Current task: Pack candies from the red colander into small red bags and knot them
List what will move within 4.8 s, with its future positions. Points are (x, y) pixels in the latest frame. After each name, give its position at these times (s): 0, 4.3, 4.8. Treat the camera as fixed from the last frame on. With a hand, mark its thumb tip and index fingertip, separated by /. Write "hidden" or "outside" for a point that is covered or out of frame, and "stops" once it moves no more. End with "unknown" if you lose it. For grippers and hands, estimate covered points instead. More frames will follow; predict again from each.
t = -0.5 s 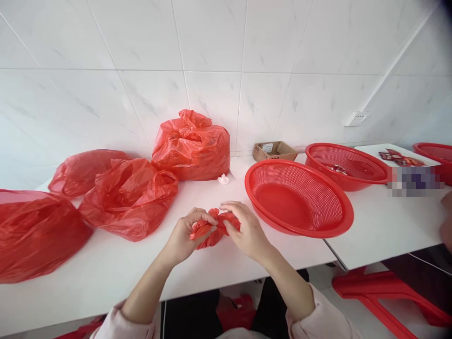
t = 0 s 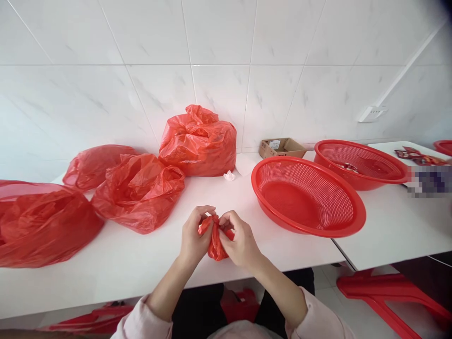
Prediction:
red plastic colander: (308, 197) (335, 184) (341, 173)
left hand: (210, 219)/(213, 212) (305, 215)/(291, 195) (233, 236)/(234, 235)

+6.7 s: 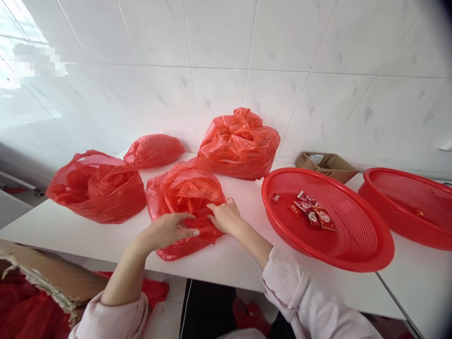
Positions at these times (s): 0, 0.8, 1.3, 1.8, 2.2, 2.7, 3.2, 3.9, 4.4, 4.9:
small red plastic bag: hidden (197, 199) (225, 173) (236, 179) (276, 197) (270, 204) (289, 234) (291, 257) (287, 256) (247, 252)
large open red bag of bags: (185, 207) (186, 211) (185, 183) (181, 183) (176, 185) stops
left hand: (198, 227)/(196, 221) (199, 220)/(196, 215) (198, 184)/(198, 181) (223, 204)/(217, 191) (232, 200)/(228, 186) (233, 210)/(233, 212) (236, 230)/(237, 214) (245, 249)/(251, 235) (239, 236)/(236, 228) (220, 240)/(214, 232)
right hand: (210, 214)/(209, 207) (201, 198)/(204, 197) (251, 186)/(251, 185) (271, 176)/(257, 177) (290, 188)/(281, 196) (317, 197)/(299, 201) (337, 208)/(334, 209) (302, 242)/(302, 225) (279, 280)/(261, 269) (253, 261)/(248, 262)

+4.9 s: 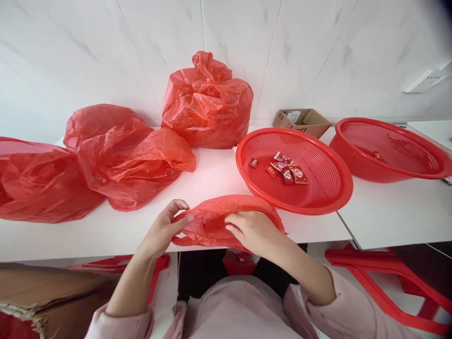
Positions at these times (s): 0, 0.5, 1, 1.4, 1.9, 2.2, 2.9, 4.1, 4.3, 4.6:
small red plastic bag: (222, 220) (216, 224) (224, 222) (215, 226) (213, 214) (217, 217) (244, 232) (250, 229) stops
small dark red candy: hidden (209, 228) (217, 226) (232, 214) (239, 225) (237, 214) (227, 217) (227, 217) (227, 217) hidden
small red and silver candy: (253, 163) (253, 163) (253, 163) (253, 163) (253, 163) (253, 163) (255, 162) (245, 212) stops
dark maroon candy packet: (287, 176) (287, 176) (287, 176) (287, 176) (287, 176) (287, 176) hidden (279, 166) (277, 166) (230, 219)
left hand: (193, 215)/(186, 209) (174, 220)/(170, 218) (188, 221)/(183, 220) (185, 226)/(181, 215) (176, 211)/(182, 196) (185, 218)/(194, 193) (211, 221)/(216, 202) (213, 218)/(214, 198) (212, 217)/(211, 196) (213, 218)/(211, 193)
right hand: (229, 227)/(225, 228) (221, 231)/(216, 215) (216, 229)/(213, 226) (231, 209)/(227, 215) (242, 231)/(225, 216) (229, 219)/(220, 202) (267, 180)/(254, 165) (281, 177)/(276, 168) (275, 171)/(269, 167) (269, 162)/(265, 159)

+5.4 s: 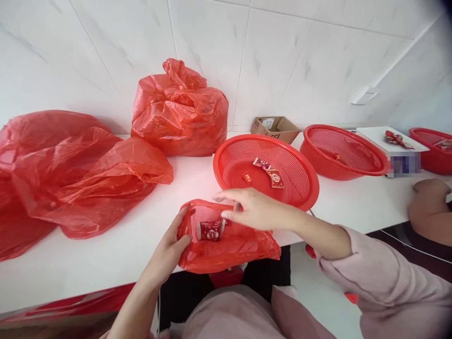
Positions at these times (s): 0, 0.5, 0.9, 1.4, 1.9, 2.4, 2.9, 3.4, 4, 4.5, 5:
small red plastic bag: (227, 243) (227, 238) (227, 238) (226, 239) (225, 238) (226, 238) (225, 237) (224, 238) (206, 243) (201, 268) outside
small orange-red candy: (247, 178) (247, 181) (230, 178) (238, 176) (231, 249) (231, 249) (231, 249) (231, 249) hidden hidden hidden
red and gold candy packet: (276, 179) (276, 179) (276, 179) (276, 179) (276, 179) (264, 172) (205, 248) (205, 248) (205, 248) hidden hidden
white and maroon candy packet: (262, 164) (262, 164) (262, 164) (262, 164) (262, 164) (258, 161) (253, 158) (255, 166) hidden hidden hidden
left hand: (192, 232)/(188, 205) (188, 235)/(184, 208) (191, 233)/(187, 205) (187, 235)/(183, 207) (189, 232)/(184, 206) (190, 232)/(184, 205) (189, 230)/(183, 204) (187, 229)/(181, 204) (160, 241)/(158, 216) unknown
right hand: (227, 204)/(215, 195) (251, 185)/(248, 186) (242, 185)/(233, 179) (235, 187)/(233, 187) (266, 177)/(264, 169) (267, 171)/(260, 167) (253, 164)/(245, 156) (251, 168)/(247, 166) (256, 243)/(245, 238) (299, 243)/(282, 247) (319, 211)/(309, 210)

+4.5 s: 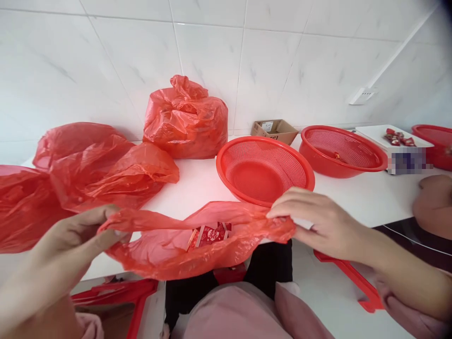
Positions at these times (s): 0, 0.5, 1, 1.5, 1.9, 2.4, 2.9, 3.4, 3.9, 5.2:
small red plastic bag: (201, 242) (219, 271) (217, 230) (205, 227) (213, 221) (220, 209) (214, 238) (210, 221) (215, 216) (190, 233)
right hand: (283, 222)/(269, 225) (285, 185)/(279, 186) (207, 176)/(187, 161) (214, 187)/(212, 186) (209, 185)/(195, 183) (256, 169)/(256, 176) (214, 164)/(217, 170) (217, 178)/(212, 172) (223, 205)/(219, 200) (215, 223)/(214, 230)

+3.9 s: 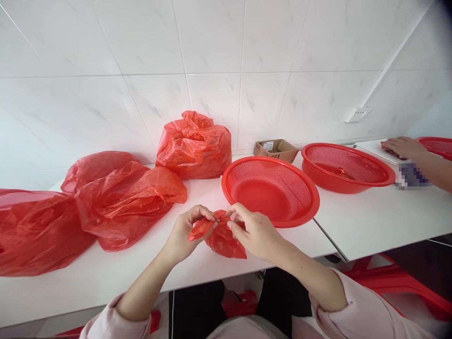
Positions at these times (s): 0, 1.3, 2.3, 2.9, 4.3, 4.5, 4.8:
small red plastic bag: (223, 235) (199, 253) (204, 277) (206, 264) hidden hidden outside
left hand: (218, 225)/(213, 224) (197, 216)/(199, 215) (200, 213)/(207, 215) (204, 211)/(210, 214) unknown
right hand: (230, 224)/(226, 219) (223, 243)/(222, 250) (202, 245)/(214, 250) (207, 242)/(215, 249) (223, 265)/(220, 266) stops

